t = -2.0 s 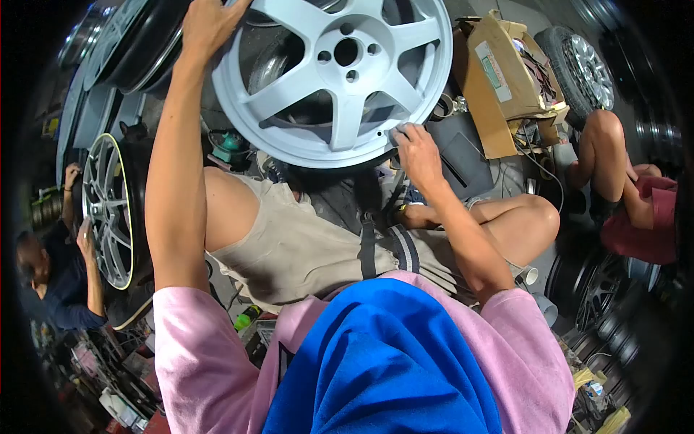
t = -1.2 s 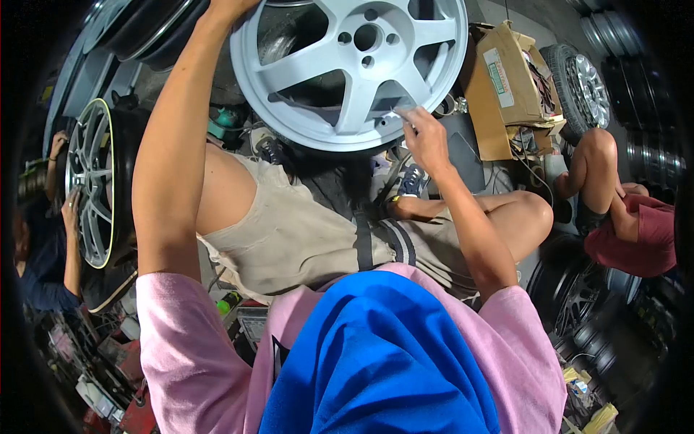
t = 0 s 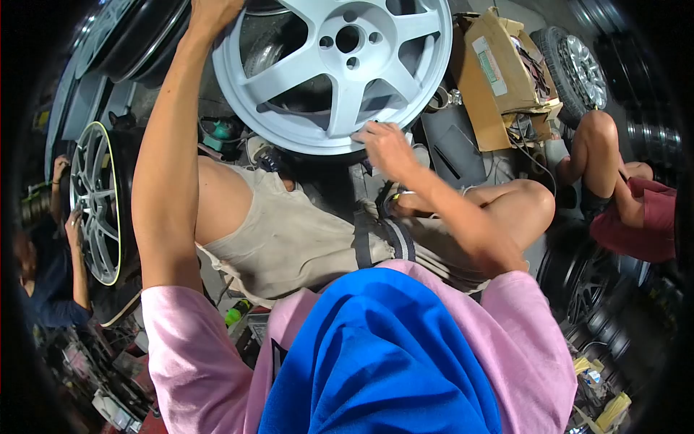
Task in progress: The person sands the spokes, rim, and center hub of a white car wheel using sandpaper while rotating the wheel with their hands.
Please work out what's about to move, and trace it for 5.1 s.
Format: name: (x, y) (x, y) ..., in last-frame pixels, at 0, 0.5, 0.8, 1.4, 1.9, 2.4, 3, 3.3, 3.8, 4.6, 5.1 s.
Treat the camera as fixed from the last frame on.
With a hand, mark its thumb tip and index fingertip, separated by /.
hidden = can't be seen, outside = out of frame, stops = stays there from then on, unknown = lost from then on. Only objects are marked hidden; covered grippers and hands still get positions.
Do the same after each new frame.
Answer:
white six-spoke car wheel: (340, 44) (338, 45) (335, 45) (335, 48) (334, 47) (331, 46) (335, 46) (334, 46) (335, 46) (337, 47) (329, 34)
grey sandpaper pad: (361, 136) (356, 143) (352, 146) (311, 145) (274, 121) (279, 119) (278, 123) (309, 142) (256, 119) (380, 136) (440, 113)
left hand: outside outside outside outside outside outside outside outside outside outside (226, 6)/(209, 7)
right hand: (371, 145)/(362, 137) (363, 157)/(346, 148) (360, 155)/(347, 143) (314, 154)/(309, 143) (287, 136)/(273, 119) (294, 138)/(286, 124) (284, 133)/(284, 123) (324, 153)/(317, 145) (265, 125)/(259, 115) (388, 147)/(378, 139) (438, 111)/(436, 110)

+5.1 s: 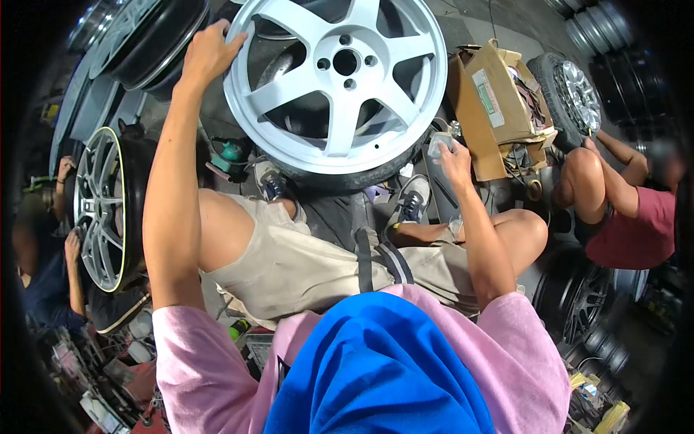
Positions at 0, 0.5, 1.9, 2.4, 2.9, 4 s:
grey sandpaper pad: (440, 145) (433, 126) (462, 114) (462, 106) (470, 97) (458, 111)
left hand: (246, 31)/(229, 30) (236, 37)/(218, 52) (342, 43)/(318, 43) (373, 167)/(384, 122) (380, 136)/(418, 82) (372, 159)/(362, 136)
right hand: (438, 144)/(436, 142) (422, 117)/(421, 119) (463, 114)/(457, 117) (462, 109)/(458, 115) (475, 104)/(462, 103) (446, 109)/(447, 107)

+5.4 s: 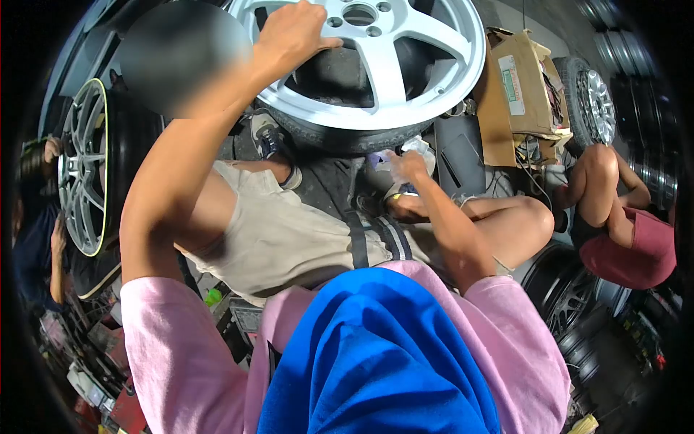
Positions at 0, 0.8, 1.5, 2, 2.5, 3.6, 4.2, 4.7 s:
grey sandpaper pad: (386, 163) (377, 100) (315, 102) (283, 85) (274, 74) (312, 114) (380, 115) (447, 70)
left hand: (334, 45)/(306, 22) outside (251, 5)/(232, 4) (248, 8)/(231, 7) (247, 16)/(235, 9) (222, 18)/(213, 7) outside outside
right hand: (387, 160)/(398, 164) (380, 106)/(377, 97) (327, 101)/(312, 100) (296, 94)/(284, 92) (279, 69)/(271, 64) (318, 125)/(311, 120) (399, 130)/(386, 120) (455, 80)/(449, 76)

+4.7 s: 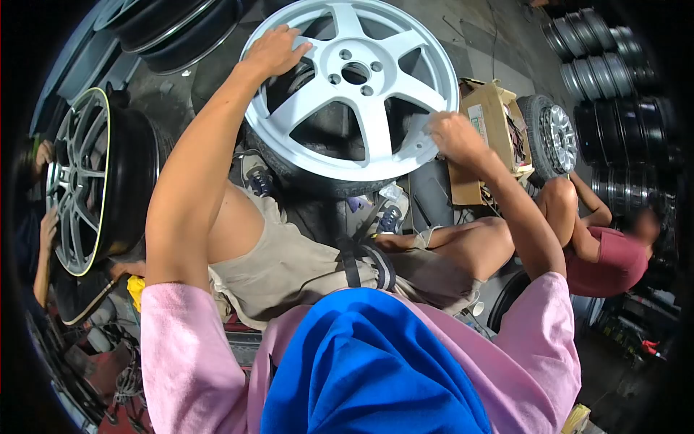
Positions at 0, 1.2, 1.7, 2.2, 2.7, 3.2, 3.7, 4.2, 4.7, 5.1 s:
white six-spoke car wheel: (351, 80) (350, 80) (350, 81) (356, 82) (366, 85) stops
grey sandpaper pad: (426, 127) (425, 124) (434, 170) (460, 102) (403, 124) (306, 135) (324, 148) (360, 165) (361, 172) (282, 120)
left hand: (308, 45)/(294, 29) (332, 53)/(311, 35) (339, 49)/(304, 45) (337, 71)/(299, 74) (331, 113)/(321, 94) (296, 44)/(282, 44) (290, 47)/(278, 46) (278, 47)/(267, 46) (270, 52)/(259, 51) (271, 53)/(261, 53)
right hand: (433, 136)/(427, 132) (432, 120)/(421, 118) (434, 144)/(425, 159) (451, 93)/(456, 103) (399, 130)/(394, 113) (318, 146)/(308, 136) (331, 152)/(320, 144) (355, 169)/(349, 164) (363, 183)/(356, 178) (285, 122)/(286, 122)

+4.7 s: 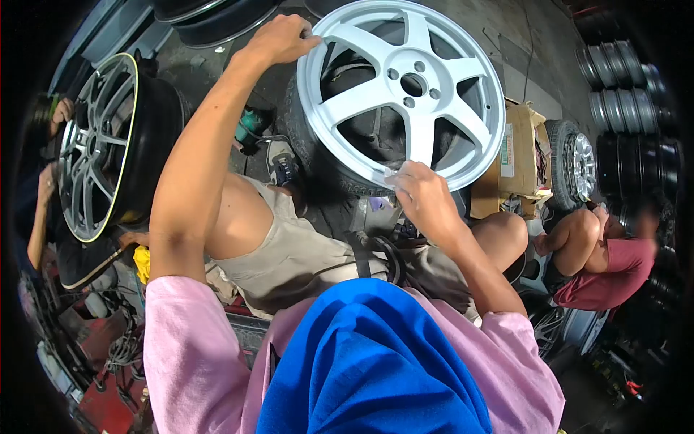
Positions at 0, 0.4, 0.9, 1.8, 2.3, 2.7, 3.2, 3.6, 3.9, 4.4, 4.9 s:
grey sandpaper pad: (397, 178) (325, 114) (333, 127) (460, 170) (437, 172) (439, 173) (512, 160) (472, 185) (478, 171) (498, 110) (386, 134)
left hand: (319, 42)/(306, 39) (320, 43)/(308, 41) (319, 43)/(308, 41) (361, 188)/(363, 171) (357, 191)/(359, 174) (367, 188)/(355, 173) (368, 45)/(360, 36) (386, 39)/(366, 30) (381, 41)/(358, 35) (359, 113)/(333, 80) (388, 74)/(377, 65)
right hand: (398, 189)/(391, 182) (328, 116)/(328, 116) (338, 134)/(333, 131) (466, 176)/(462, 176) (444, 172)/(438, 172) (450, 173)/(447, 174) (511, 158)/(509, 152) (473, 172)/(461, 175) (476, 150)/(471, 160) (486, 98)/(494, 113) (393, 142)/(383, 129)

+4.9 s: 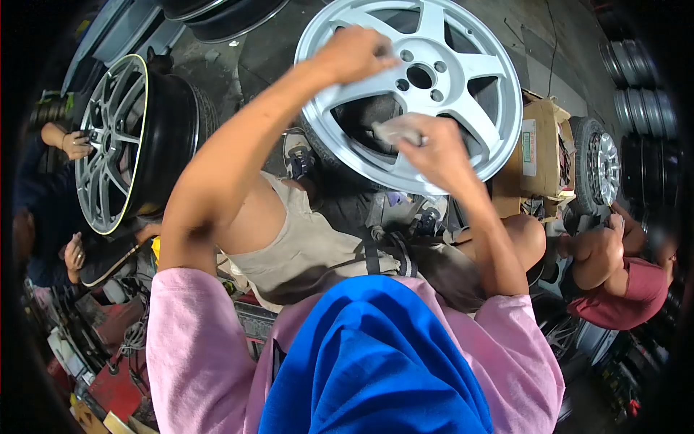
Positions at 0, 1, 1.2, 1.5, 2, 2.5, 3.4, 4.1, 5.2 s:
grey sandpaper pad: (395, 131) (371, 155) (347, 134) (362, 143) (336, 122) (335, 118) (306, 73) (308, 72) (420, 186)
left hand: (397, 66)/(387, 57) (324, 32)/(305, 31) (325, 33)/(305, 31) (323, 32)/(305, 28) (325, 34)/(305, 27) (325, 33)/(301, 26) (324, 30)/(306, 28) (323, 26)/(314, 30) (320, 25)/(319, 28)
right hand: (402, 139)/(391, 126) (370, 161)/(359, 157) (352, 141)/(347, 136) (361, 146)/(353, 142) (346, 130)/(336, 127) (343, 127)/(335, 123) (310, 87)/(312, 84) (307, 83)/(310, 78) (426, 200)/(419, 191)

